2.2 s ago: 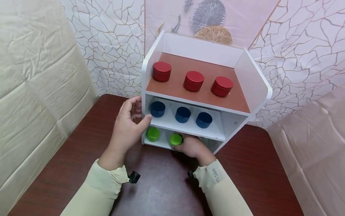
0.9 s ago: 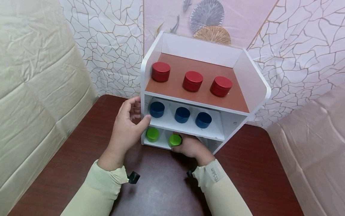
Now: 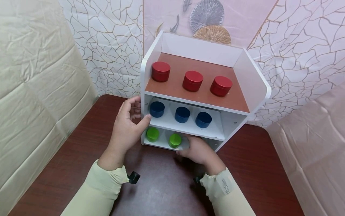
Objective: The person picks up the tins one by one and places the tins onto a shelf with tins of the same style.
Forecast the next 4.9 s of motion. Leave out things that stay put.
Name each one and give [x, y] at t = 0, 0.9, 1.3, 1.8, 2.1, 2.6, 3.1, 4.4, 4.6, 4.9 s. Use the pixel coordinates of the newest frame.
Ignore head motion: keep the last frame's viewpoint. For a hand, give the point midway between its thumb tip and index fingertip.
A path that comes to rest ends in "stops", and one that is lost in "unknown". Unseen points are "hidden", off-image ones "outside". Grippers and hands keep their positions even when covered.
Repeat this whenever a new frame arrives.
right hand: [181, 140] [189, 149] [194, 154] [200, 159] [203, 162] [208, 165] [211, 170] [211, 176] stops

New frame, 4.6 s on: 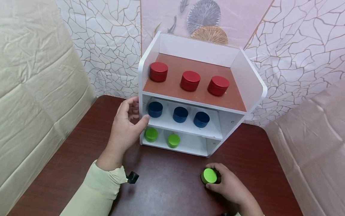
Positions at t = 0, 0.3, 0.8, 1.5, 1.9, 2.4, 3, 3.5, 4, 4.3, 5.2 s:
round green tin: [209, 176] [208, 176] [208, 176] [206, 170] [205, 167] [203, 163] [198, 157] [195, 154] [194, 149] [193, 147] [192, 146]
right hand: [209, 175] [208, 176] [208, 175] [206, 169] [205, 165] [204, 161] [199, 155] [196, 151] [195, 147] [194, 145] [192, 144]

